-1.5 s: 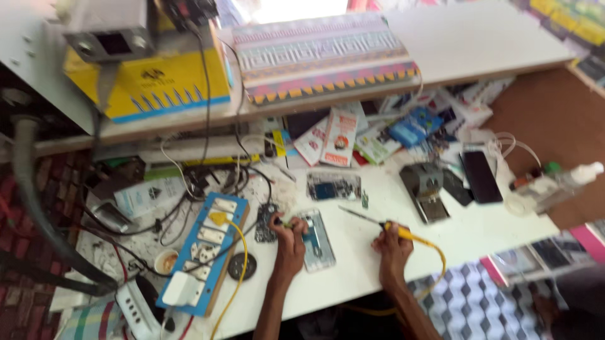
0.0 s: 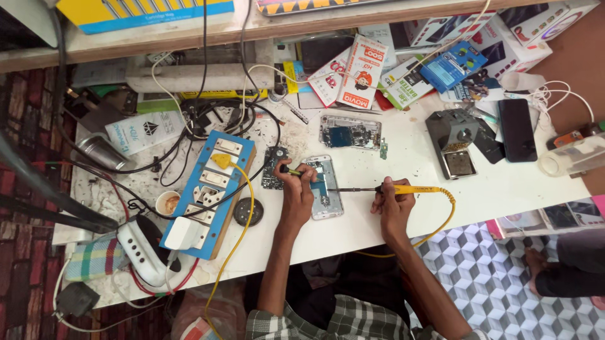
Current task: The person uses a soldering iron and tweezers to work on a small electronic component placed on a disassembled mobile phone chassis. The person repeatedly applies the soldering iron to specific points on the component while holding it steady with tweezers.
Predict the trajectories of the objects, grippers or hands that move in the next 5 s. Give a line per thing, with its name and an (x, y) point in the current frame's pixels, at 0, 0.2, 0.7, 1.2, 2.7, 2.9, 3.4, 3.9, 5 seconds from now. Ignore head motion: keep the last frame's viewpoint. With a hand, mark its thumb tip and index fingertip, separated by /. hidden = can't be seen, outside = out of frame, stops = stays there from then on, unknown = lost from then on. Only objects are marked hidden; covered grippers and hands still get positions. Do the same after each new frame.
yellow soldering iron: (382, 189) (382, 190) (382, 191) (386, 189) (391, 187) (395, 187) (396, 186) (388, 190) (385, 189)
left hand: (307, 172)/(296, 164) (308, 171)/(296, 165) (306, 171)/(294, 164) (305, 167)/(292, 162) (298, 163)/(284, 158) (302, 162)/(291, 157) (311, 170)/(301, 162) (313, 173)/(304, 165) (313, 174)/(302, 168)
right hand: (389, 178)/(386, 190) (388, 178)/(387, 191) (389, 180)/(388, 193) (392, 177)/(390, 189) (402, 180)/(396, 181) (406, 183)/(401, 182) (406, 182)/(401, 183) (391, 179)/(392, 184) (389, 178)/(391, 185)

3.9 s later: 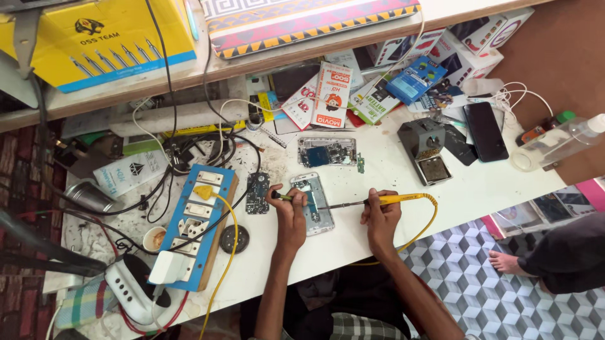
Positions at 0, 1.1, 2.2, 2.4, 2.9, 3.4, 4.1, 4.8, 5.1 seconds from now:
yellow soldering iron: (371, 201) (368, 201) (364, 187) (363, 188) (367, 188) (377, 197) (372, 200) stops
green-handled tweezers tool: (286, 197) (285, 200) (272, 194) (276, 192) (275, 193) (284, 192) stops
left hand: (297, 193)/(287, 187) (297, 195)/(286, 190) (276, 184)/(269, 182) (281, 183)/(274, 181) (279, 186)/(275, 182) (295, 188)/(289, 183) stops
right hand: (372, 190)/(373, 196) (370, 190)/(373, 197) (372, 181)/(367, 185) (371, 181)/(368, 187) (374, 182)/(369, 188) (387, 184)/(380, 194) (376, 189)/(378, 196) stops

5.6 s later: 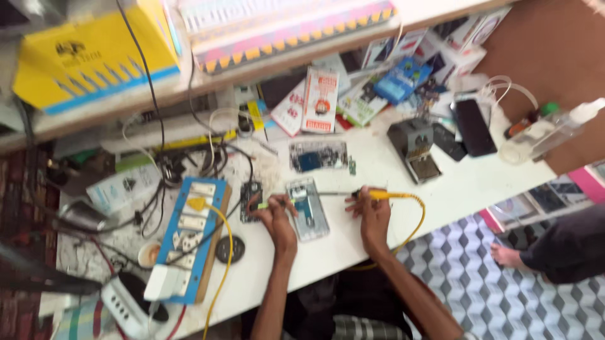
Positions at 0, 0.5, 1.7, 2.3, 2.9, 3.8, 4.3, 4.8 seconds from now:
yellow soldering iron: (360, 195) (355, 194) (362, 206) (362, 205) (369, 204) (362, 203) stops
green-handled tweezers tool: (266, 205) (267, 202) (272, 199) (275, 198) stops
left hand: (270, 198)/(261, 194) (273, 195)/(265, 191) (280, 192)/(273, 186) (285, 193)/(278, 188) (286, 194)/(280, 188) (290, 195)/(280, 189) (290, 195)/(279, 194) (290, 196)/(280, 195)
right hand: (365, 188)/(360, 191) (358, 191)/(356, 193) (368, 196)/(368, 201) (369, 195)/(369, 201) (377, 192)/(376, 199) (368, 191)/(367, 198) stops

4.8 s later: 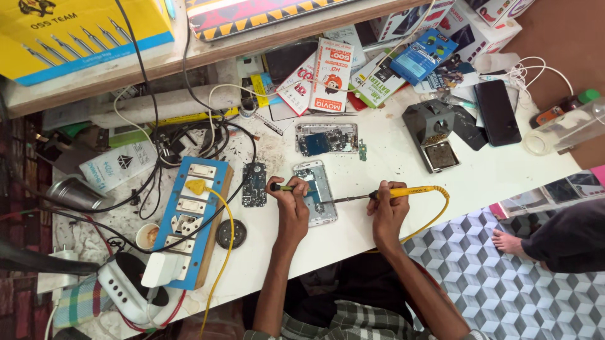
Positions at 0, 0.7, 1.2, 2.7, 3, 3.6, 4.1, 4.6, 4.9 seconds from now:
left hand: (300, 183)/(289, 182) (298, 184)/(287, 181) (298, 183)/(289, 181) (296, 186)/(286, 180) (297, 186)/(274, 170) (303, 182)/(290, 172) (297, 186)/(285, 175) stops

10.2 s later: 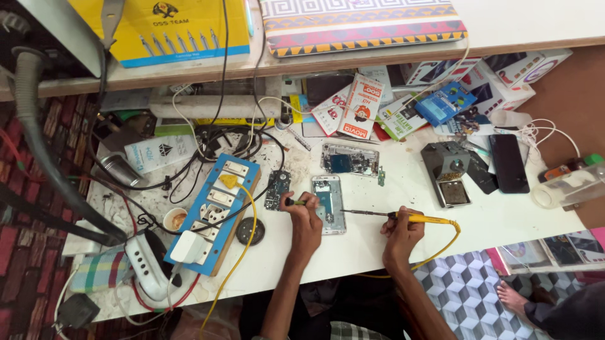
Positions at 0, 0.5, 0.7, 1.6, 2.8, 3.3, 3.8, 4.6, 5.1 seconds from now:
green-handled tweezers tool: (299, 202) (290, 203) (302, 186) (296, 196) (305, 199) (306, 202) stops
left hand: (311, 198)/(301, 193) (304, 196)/(291, 194) (315, 180)/(305, 176) (303, 190)/(294, 183) (314, 197)/(309, 193) (316, 196)/(311, 192) (313, 197)/(309, 192) (315, 200)/(306, 194) (313, 201)/(304, 198)

